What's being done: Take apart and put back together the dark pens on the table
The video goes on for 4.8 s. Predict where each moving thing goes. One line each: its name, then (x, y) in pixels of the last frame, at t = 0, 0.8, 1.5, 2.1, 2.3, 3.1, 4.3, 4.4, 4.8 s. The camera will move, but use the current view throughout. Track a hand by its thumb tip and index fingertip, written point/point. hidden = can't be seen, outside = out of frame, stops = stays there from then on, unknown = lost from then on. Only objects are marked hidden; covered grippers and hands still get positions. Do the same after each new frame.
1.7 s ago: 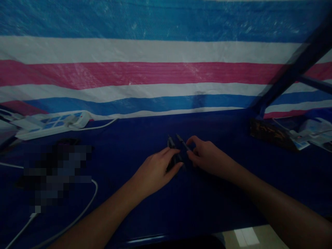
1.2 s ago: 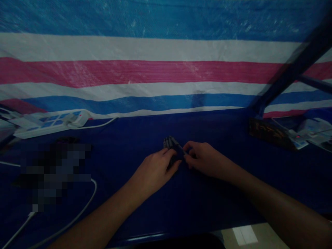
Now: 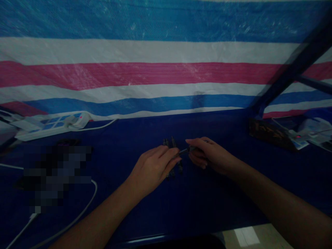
dark retractable pen: (183, 151) (181, 148) (181, 149) (188, 153) (190, 155) (179, 150) (173, 145) stops
left hand: (179, 158)/(178, 153) (177, 157)/(179, 159) (177, 157)/(179, 153) (182, 163)/(183, 158) (183, 163)/(184, 170) (174, 154)/(174, 157) (168, 148)/(170, 148) (167, 148)/(170, 149) (165, 146)/(169, 150)
right hand: (183, 139)/(204, 157) (197, 122)/(210, 151) (194, 123)/(207, 150) (185, 143)/(207, 155) (187, 144)/(206, 159) (186, 146)/(190, 144) (186, 139)/(187, 140) (186, 145)/(186, 134) (188, 143)/(189, 141)

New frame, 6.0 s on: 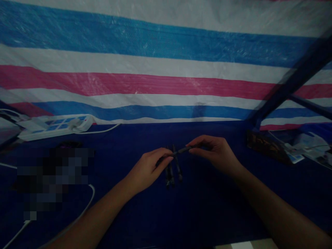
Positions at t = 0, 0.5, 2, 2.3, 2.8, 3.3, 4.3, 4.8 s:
dark retractable pen: (175, 154) (176, 155) (176, 159) (187, 164) (189, 168) (188, 169) (196, 169) (197, 164)
left hand: (171, 157)/(175, 156) (171, 159)/(174, 158) (176, 164)/(180, 154) (187, 190)/(191, 183) (188, 196)/(192, 191) (188, 196)/(193, 188) (194, 196)/(194, 179) (180, 173)/(173, 176)
right hand: (188, 150)/(190, 148) (188, 144)/(193, 160) (186, 146)/(198, 162) (189, 140)/(197, 152) (185, 147)/(195, 158) (183, 148)/(192, 157) (187, 145)/(195, 156) (191, 145)/(198, 151)

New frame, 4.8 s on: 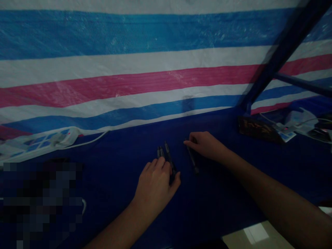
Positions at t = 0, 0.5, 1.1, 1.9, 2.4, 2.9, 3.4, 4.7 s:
dark retractable pen: (170, 160) (170, 144) (178, 157) (171, 156) (169, 152) (167, 151) (166, 149) (169, 152)
left hand: (176, 171)/(169, 175) (159, 155)/(162, 160) (173, 165)/(171, 159) (167, 161)/(170, 167) (163, 157)/(169, 159) (162, 156)/(167, 159) (162, 155)/(169, 154) (163, 157)/(169, 153)
right hand: (184, 141)/(192, 145) (178, 133)/(189, 151) (179, 139)/(195, 155) (181, 150)/(183, 141) (180, 146)/(179, 139) (181, 148)/(181, 138) (184, 138)/(185, 134) (181, 140)/(187, 149)

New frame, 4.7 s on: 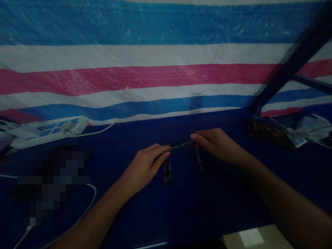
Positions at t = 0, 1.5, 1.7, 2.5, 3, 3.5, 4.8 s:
dark retractable pen: (176, 147) (177, 153) (183, 158) (191, 164) (191, 166) (191, 166) (192, 146)
left hand: (169, 153)/(175, 149) (174, 159)/(176, 156) (180, 164)/(185, 171) (196, 195)/(198, 186) (195, 200)/(196, 192) (191, 198)/(196, 188) (183, 170)/(181, 165)
right hand: (189, 136)/(193, 146) (188, 137)/(206, 152) (188, 139)/(202, 154) (183, 138)/(199, 150) (180, 145)/(195, 156) (179, 147)/(192, 157) (184, 143)/(193, 149)

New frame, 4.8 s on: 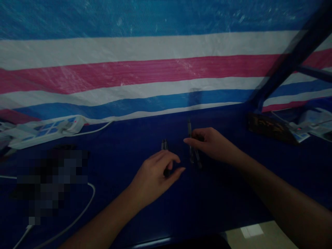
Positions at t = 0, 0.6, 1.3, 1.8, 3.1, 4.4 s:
dark retractable pen: (190, 143) (190, 153) stops
dark retractable pen: (168, 158) (170, 155) (181, 159) (185, 166) (167, 151) (168, 152)
left hand: (181, 168)/(180, 163) (169, 161)/(163, 167) (177, 162)/(176, 165) (185, 170)/(177, 188) (169, 152)/(167, 157) (170, 154)/(172, 152)
right hand: (182, 140)/(192, 147) (181, 153)/(180, 148) (176, 144)/(186, 158) (178, 158)/(199, 171) (181, 169)/(207, 165) (181, 150)/(179, 137)

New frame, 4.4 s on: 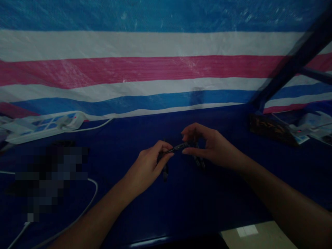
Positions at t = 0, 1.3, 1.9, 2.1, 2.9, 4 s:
dark retractable pen: (170, 151) (171, 149) (170, 151) (171, 151) (171, 153) (184, 162)
left hand: (172, 153)/(173, 151) (171, 152)/(172, 150) (171, 153)/(172, 151) (171, 154)/(172, 151) (174, 154)/(174, 152) (189, 192)/(193, 189)
right hand: (183, 150)/(181, 137) (188, 139)/(195, 131) (184, 144)/(188, 148) (181, 149)/(184, 146) (182, 148)/(187, 155) (181, 138)/(194, 149)

